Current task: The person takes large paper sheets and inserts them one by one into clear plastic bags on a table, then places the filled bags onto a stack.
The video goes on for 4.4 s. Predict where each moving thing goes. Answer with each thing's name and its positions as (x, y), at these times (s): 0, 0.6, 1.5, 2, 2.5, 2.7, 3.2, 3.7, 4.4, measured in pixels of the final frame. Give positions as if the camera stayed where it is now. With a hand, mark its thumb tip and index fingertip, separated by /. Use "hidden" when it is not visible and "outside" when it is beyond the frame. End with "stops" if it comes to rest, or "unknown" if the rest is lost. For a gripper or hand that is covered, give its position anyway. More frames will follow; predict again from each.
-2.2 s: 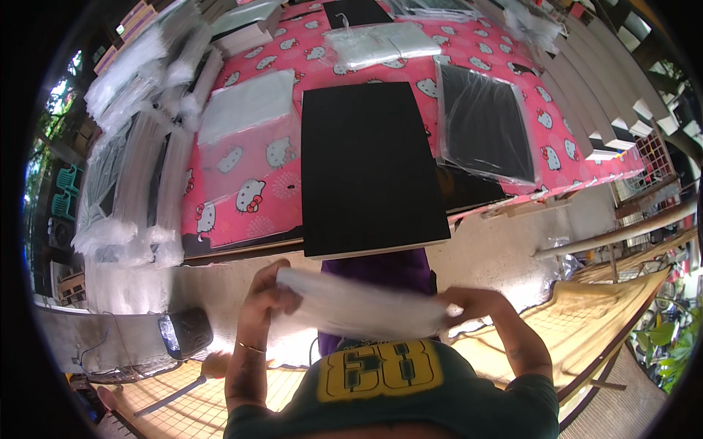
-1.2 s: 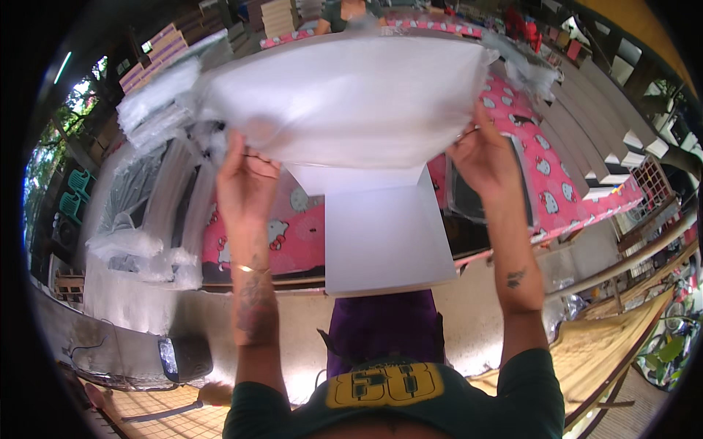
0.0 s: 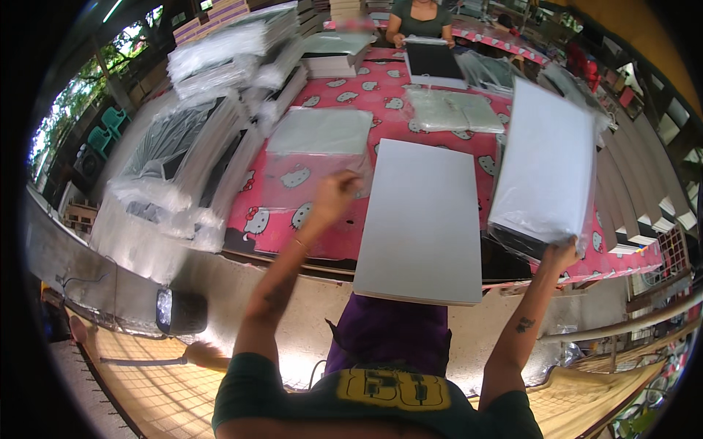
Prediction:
large black and white sheet: (546, 165) (530, 203) stops
clear plastic bag: (546, 165) (530, 203) stops
clear plastic bag: (302, 181) (318, 178) (421, 207) (460, 159) (414, 274) (462, 284) (409, 279) (406, 307) (412, 311)
left hand: (355, 190)/(355, 187) (368, 183)/(367, 179) (421, 189)/(443, 177) (367, 179)/(348, 151) (341, 240)/(351, 220) (362, 275)/(365, 271) (330, 236)/(347, 216) (319, 298)/(327, 278) (340, 303)/(343, 289)
right hand: (567, 229)/(571, 229) (421, 222)/(394, 217) (440, 251)/(434, 206) (504, 228)/(518, 208) (455, 291)/(444, 283) (514, 253)/(501, 243) (459, 330)/(452, 319) (466, 325)/(463, 315) (475, 315)/(482, 295)

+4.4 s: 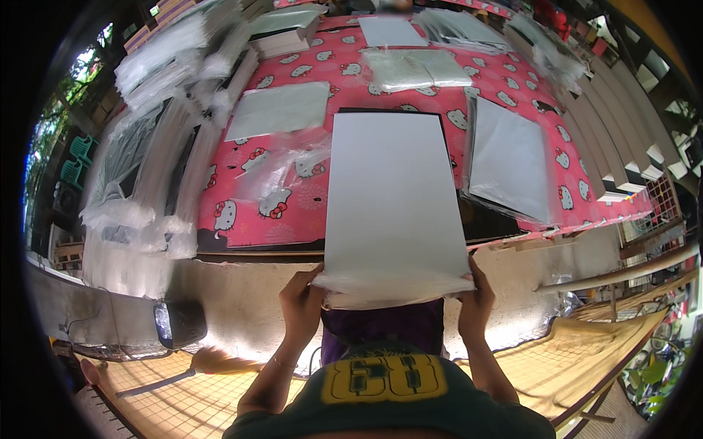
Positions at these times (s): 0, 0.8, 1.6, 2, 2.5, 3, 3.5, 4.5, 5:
large black and white sheet: (393, 200) (367, 45) (542, 114) (520, 150) (525, 158) stops
clear plastic bag: (393, 289) (365, 40) (547, 114) (522, 150) (525, 158) stops
clear plastic bag: (283, 167) (283, 167) (283, 167) (283, 167) (283, 167) (313, 146) (341, 160) (383, 231) (450, 235)
left hand: (321, 286)/(323, 271) (290, 128)/(295, 124) (494, 128)/(489, 128) (468, 171)/(471, 164) (367, 130)/(362, 113) (298, 118)/(293, 140) (329, 128)/(321, 136) (363, 193)/(373, 179) (355, 256)/(357, 238)
right hand: (467, 282)/(471, 260) (451, 108)/(443, 105) (579, 171)/(577, 171) (547, 191)/(549, 192) (562, 216)/(567, 210) (345, 141)/(332, 153) (381, 168)/(377, 161) (401, 202)/(387, 192) (540, 196)/(502, 188)

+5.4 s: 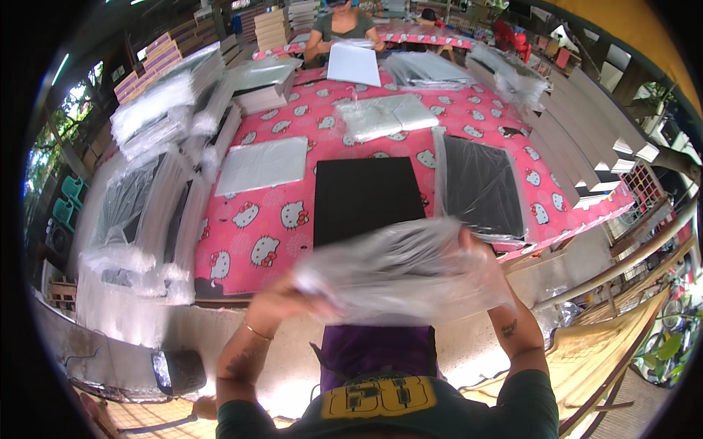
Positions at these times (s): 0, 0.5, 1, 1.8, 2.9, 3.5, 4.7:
large black and white sheet: (369, 209) (369, 209) (376, 232) (343, 129) (425, 84) (489, 173) (475, 187)
clear plastic bag: (395, 272) (404, 330) (373, 324) (344, 112) (425, 84) (489, 174) (475, 187)
bundle of clear plastic bags: (263, 165) (263, 165) (263, 165) (263, 165) (263, 165) (263, 165) (279, 187)
left hand: (329, 306)/(346, 289) (329, 358)/(334, 348) (311, 321)/(308, 294) (232, 157)/(237, 139) (381, 136)/(383, 139) (287, 181)/(282, 171) (234, 121)/(240, 122)
right hand: (456, 249)/(445, 258) (491, 318)/(470, 323) (442, 314)/(449, 283) (454, 113)/(443, 107) (517, 145)/(516, 139) (540, 216)/(535, 212) (327, 157)/(321, 147)

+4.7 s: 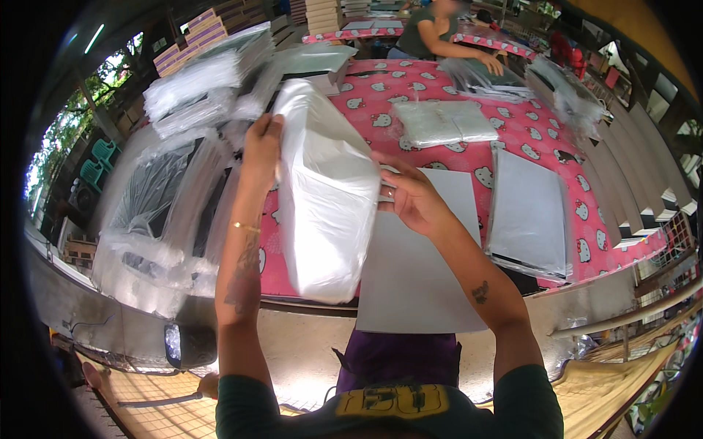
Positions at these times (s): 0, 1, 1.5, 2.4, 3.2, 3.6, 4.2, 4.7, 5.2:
clear plastic bag: hidden hidden hidden hidden (309, 205) (315, 197) (375, 187) (413, 227) (417, 179)
bundle of clear plastic bags: (324, 192) (356, 237) (314, 208) (295, 192) (301, 190) stops
left hand: (279, 116)/(286, 117) (356, 216)/(360, 218) (257, 147)/(259, 134) (294, 238)/(280, 219) (295, 225)/(280, 206) (293, 215)/(291, 217) (311, 194)/(314, 197) (354, 230)/(350, 237) (335, 210)/(325, 209)
right hand: (387, 173)/(379, 158) (379, 214)/(384, 205) (367, 195)/(370, 184) (308, 245)/(301, 222) (312, 198)/(318, 199) (338, 157)/(330, 160) (428, 193)/(413, 181) (466, 227)/(461, 201) (505, 210)/(515, 199)

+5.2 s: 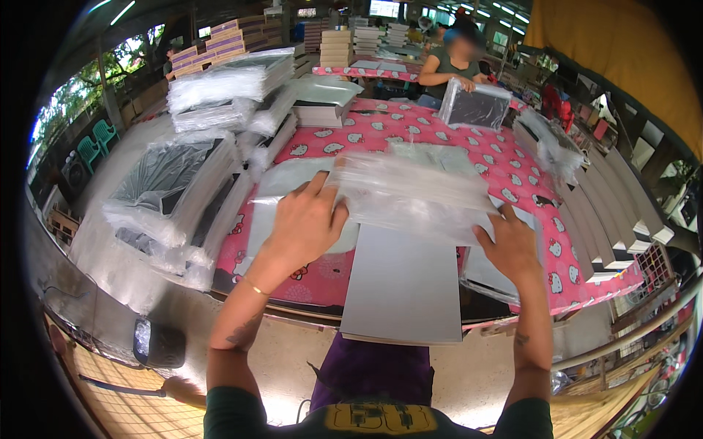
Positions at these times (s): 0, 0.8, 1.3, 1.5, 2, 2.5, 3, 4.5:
large black and white sheet: (404, 274) (404, 274) (404, 274) (404, 274) (436, 287) (415, 177) (394, 170) (508, 251)
clear plastic bag: (409, 198) (415, 298) (423, 374) (371, 376) (395, 360) (408, 157) (391, 169) (508, 251)
left hand: (339, 215)/(331, 213) (340, 264)/(362, 278) (347, 385)/(357, 377) (316, 352)/(322, 347) (333, 348)/(333, 331) (301, 165)/(312, 147) (335, 236)/(329, 227) (379, 267)/(379, 259)
right hand: (479, 230)/(489, 223) (484, 307)/(464, 311) (504, 357)/(485, 348) (451, 391)/(444, 377) (473, 350)/(474, 335) (517, 190)/(505, 174) (450, 237)/(443, 244) (392, 278)/(385, 274)

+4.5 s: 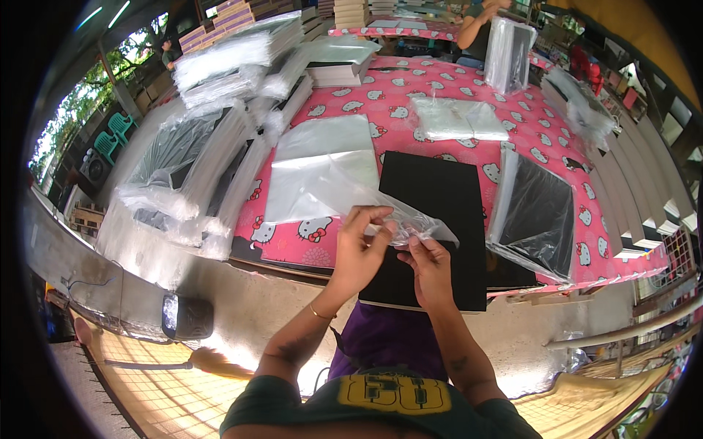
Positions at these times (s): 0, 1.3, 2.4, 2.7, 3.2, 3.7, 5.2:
large black and white sheet: (437, 214) (437, 214) (437, 214) (437, 214) (437, 214) (432, 256) (502, 103)
clear plastic bag: (379, 209) (419, 263) (425, 275) (418, 281) (410, 329) (421, 332) (505, 103)
left hand: (398, 227)/(398, 218) (353, 257)/(367, 247) (361, 263)/(375, 250) (351, 258)/(372, 251) (348, 311)/(350, 295) (352, 309)/(344, 300) (462, 127)/(459, 119)
right hand: (413, 239)/(405, 234) (464, 276)/(463, 247) (504, 287)/(486, 279) (496, 313)/(484, 311) (479, 332)/(489, 312) (500, 327)/(501, 330) (563, 193)/(558, 179)

